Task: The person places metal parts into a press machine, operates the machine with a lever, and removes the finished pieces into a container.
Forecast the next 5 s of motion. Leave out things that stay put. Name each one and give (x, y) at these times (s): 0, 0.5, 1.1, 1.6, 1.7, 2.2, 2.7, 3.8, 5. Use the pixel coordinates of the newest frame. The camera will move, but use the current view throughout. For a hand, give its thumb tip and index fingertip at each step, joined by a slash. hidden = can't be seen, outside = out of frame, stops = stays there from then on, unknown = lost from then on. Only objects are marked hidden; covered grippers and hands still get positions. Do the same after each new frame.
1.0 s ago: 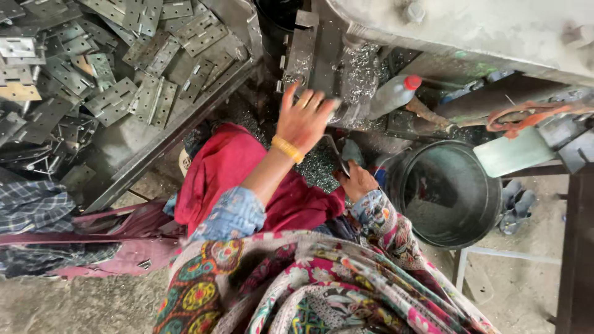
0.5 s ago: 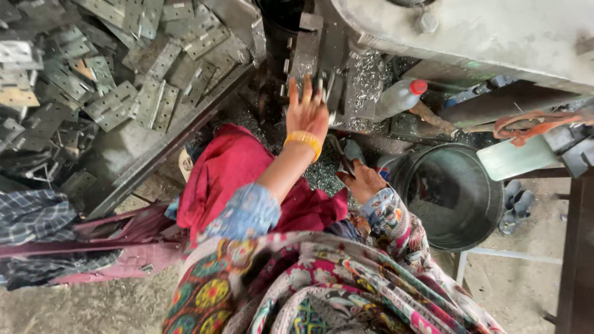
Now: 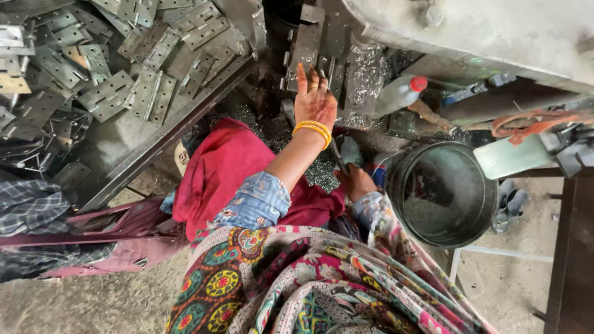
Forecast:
steel hinge with holes: (328, 74) (325, 60) (327, 51) (328, 38) (327, 46) (327, 46) (327, 46) hidden hidden
steel hinge with holes: (151, 45) (151, 45) (151, 45) (151, 45) (151, 45) (129, 57) (219, 63) (323, 77) (323, 58)
left hand: (323, 99)/(319, 86) (319, 87)/(318, 74) (315, 88)/(316, 73) (315, 77)/(313, 70) (317, 70)/(317, 52) (111, 55)/(119, 46) (205, 67)/(201, 54) (321, 98)/(318, 80) (317, 83)/(319, 61)
right hand: (337, 174)/(346, 175) (330, 175)/(342, 172) (333, 175)/(344, 174) (333, 174)/(344, 173) (331, 173)/(344, 170) (344, 166)/(355, 156) (345, 170)/(359, 158) (334, 182)/(339, 181) (331, 177)/(341, 179)

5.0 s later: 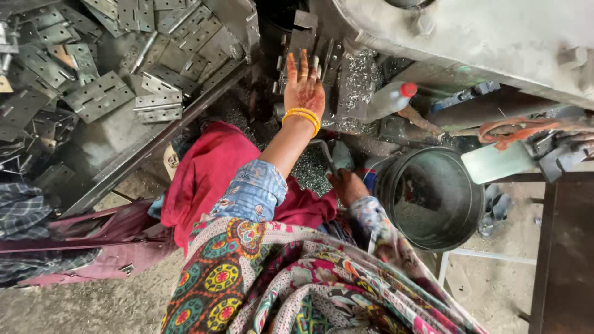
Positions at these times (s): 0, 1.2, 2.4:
steel hinge with holes: (321, 59) hidden (313, 69)
left hand: (315, 83)/(316, 62) (320, 109)/(316, 99) (315, 95)/(313, 78)
right hand: (327, 177)/(337, 179) (333, 168)/(346, 157) (322, 183)/(330, 183)

